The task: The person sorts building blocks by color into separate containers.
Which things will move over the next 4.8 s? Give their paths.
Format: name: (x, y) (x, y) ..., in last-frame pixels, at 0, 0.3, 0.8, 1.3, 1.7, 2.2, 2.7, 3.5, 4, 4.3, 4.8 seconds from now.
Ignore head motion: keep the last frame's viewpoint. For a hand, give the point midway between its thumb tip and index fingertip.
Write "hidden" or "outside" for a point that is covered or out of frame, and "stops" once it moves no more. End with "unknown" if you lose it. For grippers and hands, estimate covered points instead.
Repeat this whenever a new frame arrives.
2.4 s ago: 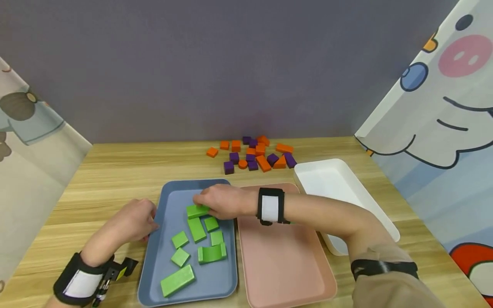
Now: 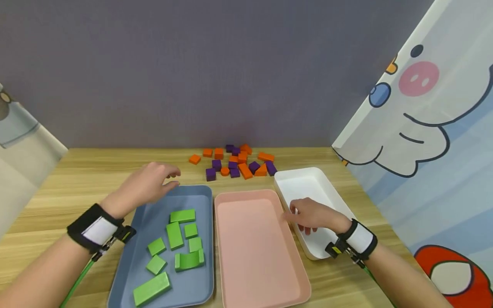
blue tray: (167, 246) (167, 246) (146, 249) (151, 233) stops
pink tray: (258, 247) (257, 247) (235, 253) (229, 251) stops
white tray: (315, 210) (311, 216) (301, 231) (295, 233) stops
orange square block: (195, 159) (195, 159) (195, 159) (196, 159) (192, 164) (187, 168) (205, 201) (203, 240) stops
left hand: (179, 182) (185, 168) (187, 162) (197, 159) (193, 167) (189, 171) (208, 208) (198, 242) (221, 216) (221, 179) (210, 157)
right hand: (291, 220) (286, 226) (272, 238) stops

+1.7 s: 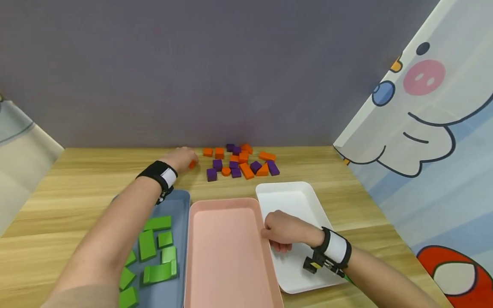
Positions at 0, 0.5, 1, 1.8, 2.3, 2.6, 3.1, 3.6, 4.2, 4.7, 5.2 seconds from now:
orange square block: (193, 164) (187, 169) (206, 203) (205, 243) stops
orange square block: (207, 151) (207, 151) (207, 151) (207, 151) (207, 151) (207, 151) (207, 151) (209, 153) (211, 154) (214, 155) (228, 218)
left hand: (193, 167) (190, 172) (210, 210) (200, 245) (223, 218) (222, 180) (210, 158) (211, 155) (201, 165) (218, 163) (229, 223)

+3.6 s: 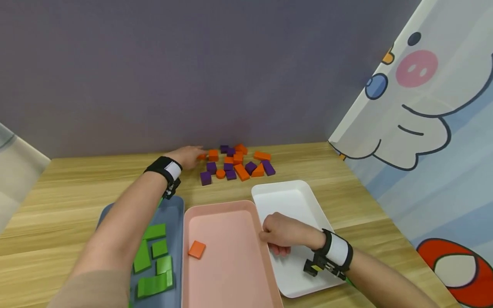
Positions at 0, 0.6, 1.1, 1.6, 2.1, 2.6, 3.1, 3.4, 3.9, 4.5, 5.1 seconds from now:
orange square block: (202, 157) (204, 158) (206, 159) (223, 223) (219, 259) (211, 257) stops
left hand: (205, 158) (194, 168) (211, 167) (225, 228) (216, 260) (226, 254) (233, 182) (224, 160) (220, 154) (212, 162) (217, 163)

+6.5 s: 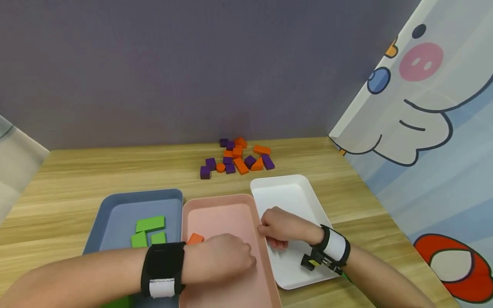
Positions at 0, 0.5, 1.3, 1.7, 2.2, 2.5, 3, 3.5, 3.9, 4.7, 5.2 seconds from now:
orange cylinder: (220, 168) (220, 168) (222, 167) (222, 168) (217, 164) (210, 175) (212, 224) (208, 273) (205, 278) stops

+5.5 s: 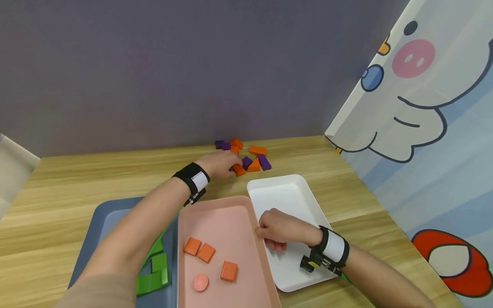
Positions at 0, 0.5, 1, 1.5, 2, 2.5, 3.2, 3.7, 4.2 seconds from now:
long orange block: (239, 169) (235, 176) (235, 180) (242, 249) (241, 281) outside outside stops
orange square block: (224, 156) (224, 156) (224, 156) (224, 156) (224, 156) (224, 156) (224, 156) (227, 162) (230, 167)
left hand: (239, 173) (234, 177) (235, 187) (237, 253) outside outside (231, 179) (232, 169) (235, 170)
right hand: (265, 241) (266, 242) (265, 241) (265, 241) (266, 241) (266, 240) (266, 241) (269, 243) (279, 250)

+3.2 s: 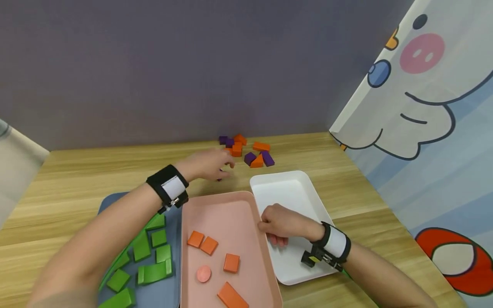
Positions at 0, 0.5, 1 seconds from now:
orange square block: (228, 150) (231, 156) (234, 162)
left hand: (234, 174) (235, 164) (238, 165)
right hand: (267, 235) (271, 237) (281, 245)

